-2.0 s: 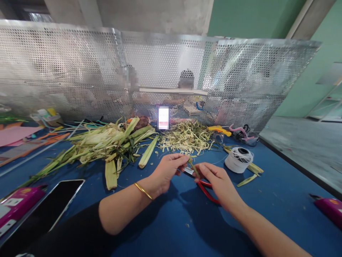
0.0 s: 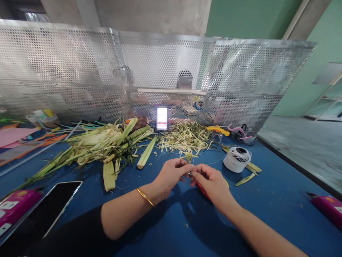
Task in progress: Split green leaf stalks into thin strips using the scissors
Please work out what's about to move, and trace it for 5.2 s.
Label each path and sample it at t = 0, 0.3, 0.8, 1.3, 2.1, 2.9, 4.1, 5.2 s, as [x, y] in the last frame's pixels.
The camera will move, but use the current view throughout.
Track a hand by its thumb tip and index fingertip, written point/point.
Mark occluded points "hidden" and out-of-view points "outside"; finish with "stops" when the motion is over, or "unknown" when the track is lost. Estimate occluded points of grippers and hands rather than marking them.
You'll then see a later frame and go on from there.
small knotted green leaf strip: [190, 164] [191, 169] [196, 165] [192, 175] [193, 180] [195, 183] [192, 178] [191, 180]
left hand: [196, 166]/[190, 170] [191, 158]/[188, 165] [196, 170]/[193, 170] [196, 168]/[194, 172] [197, 169]/[193, 173] [195, 171]/[196, 175] [196, 173]/[192, 172] [193, 171]/[196, 177]
right hand: [190, 172]/[191, 177] [191, 174]/[194, 178] [200, 163]/[200, 168] [196, 170]/[197, 175] [195, 172]/[195, 176] [193, 169]/[195, 171] [196, 167]/[201, 163] [193, 169]/[194, 170]

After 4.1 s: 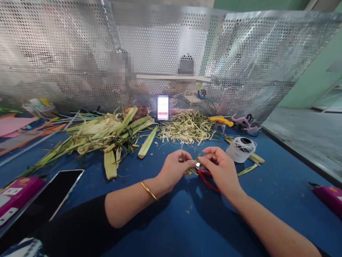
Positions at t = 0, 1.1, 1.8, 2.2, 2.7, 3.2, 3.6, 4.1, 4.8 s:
small knotted green leaf strip: [193, 168] [193, 169] [192, 166] [190, 165] [193, 159] [189, 156] [191, 160] [191, 154] [189, 157]
left hand: [197, 162]/[193, 162] [195, 161]/[198, 166] [196, 161]/[194, 163] [193, 159]/[193, 159] [192, 154]/[192, 146] [196, 159]/[195, 160] [194, 160]/[194, 163] [198, 158]/[194, 159] [197, 161]/[193, 164]
right hand: [198, 156]/[203, 153] [195, 159]/[196, 160] [196, 159]/[197, 161] [195, 159]/[196, 161] [197, 159]/[197, 164] [199, 159]/[199, 164] [195, 163]/[198, 168] [195, 160]/[196, 166] [195, 162]/[196, 169]

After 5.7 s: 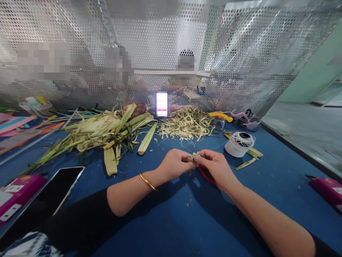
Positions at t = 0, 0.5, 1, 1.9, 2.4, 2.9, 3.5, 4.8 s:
broad pale green husk: [127, 114] [127, 114] [127, 114] [127, 114] [127, 114] [127, 114] [126, 114] [180, 150]
left hand: [197, 164]/[187, 170] [198, 162]/[192, 168] [196, 165]/[192, 171] [180, 138]/[183, 149] [182, 144]/[186, 153] [164, 138]/[166, 138] [128, 120]/[121, 120] [182, 151]/[181, 150]
right hand: [191, 157]/[197, 162] [194, 155]/[197, 160] [196, 156]/[198, 159] [209, 140]/[201, 141] unknown

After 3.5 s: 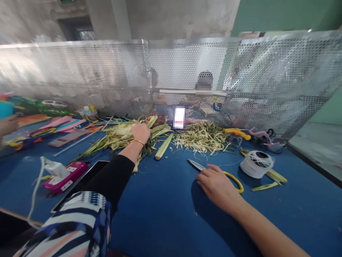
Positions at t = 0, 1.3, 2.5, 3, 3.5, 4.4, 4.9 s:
broad pale green husk: [150, 124] [194, 159] [168, 143] [190, 162] [195, 162] [202, 158] [220, 146]
rolled green husk leaf: hidden hidden [285, 139] [278, 177] stops
left hand: [151, 128]/[145, 128] [196, 160]/[194, 159] [174, 141]/[172, 145] [197, 161]/[195, 162] [195, 163]/[189, 168] [156, 137]/[157, 139] unknown
right hand: [200, 178]/[198, 184] [196, 166]/[196, 172] [285, 151]/[285, 152] [201, 172]/[202, 170] [198, 177]/[200, 178] [211, 164]/[210, 162] [227, 161]/[227, 152]

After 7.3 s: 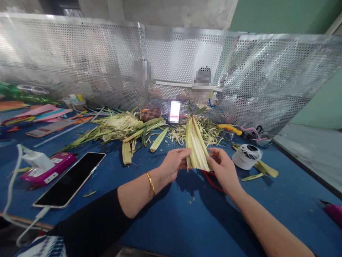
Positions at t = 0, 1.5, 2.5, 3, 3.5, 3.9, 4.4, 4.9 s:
broad pale green husk: [196, 148] [182, 146] [167, 134] [177, 147] [177, 147] [184, 147] [191, 148] [180, 145]
long green husk leaf: hidden [211, 145] [238, 140] [271, 163] [287, 174] stops
narrow pale husk strip: hidden hidden hidden hidden hidden hidden [199, 153] [205, 140]
left hand: [191, 150]/[194, 153] [184, 146]/[189, 147] [176, 137]/[179, 133] [186, 145]/[188, 143] [184, 141]/[188, 140] [189, 146]/[193, 136] [198, 157]/[188, 137] [182, 150]/[182, 146]
right hand: [206, 156]/[208, 153] [214, 157]/[209, 155] [233, 146]/[233, 144] [270, 157]/[274, 160] [236, 171]/[237, 175] [217, 144]/[217, 133] [190, 159]/[194, 163] [208, 147]/[205, 155]

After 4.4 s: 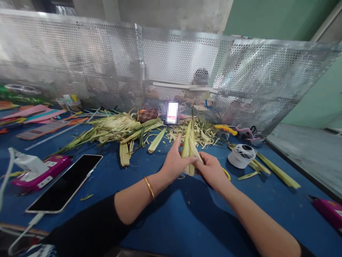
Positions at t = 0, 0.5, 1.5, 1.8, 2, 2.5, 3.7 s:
broad pale green husk: [189, 148] [178, 146] [191, 149] [187, 151] [186, 151] [189, 154] [194, 160]
narrow pale husk strip: [197, 153] [203, 141] [209, 147] [209, 147] [209, 147] [209, 147] hidden
left hand: [196, 158]/[186, 138] [180, 151]/[180, 147] [184, 145]/[191, 148] [192, 152]/[191, 152] [190, 153]/[190, 150] [196, 151]/[196, 153] [189, 157]/[186, 157]
right hand: [188, 160]/[192, 163] [206, 148]/[202, 156] [195, 157]/[196, 156] [189, 161]/[193, 163] [193, 156]/[192, 161] [195, 157]/[196, 164] [200, 154]/[200, 153]

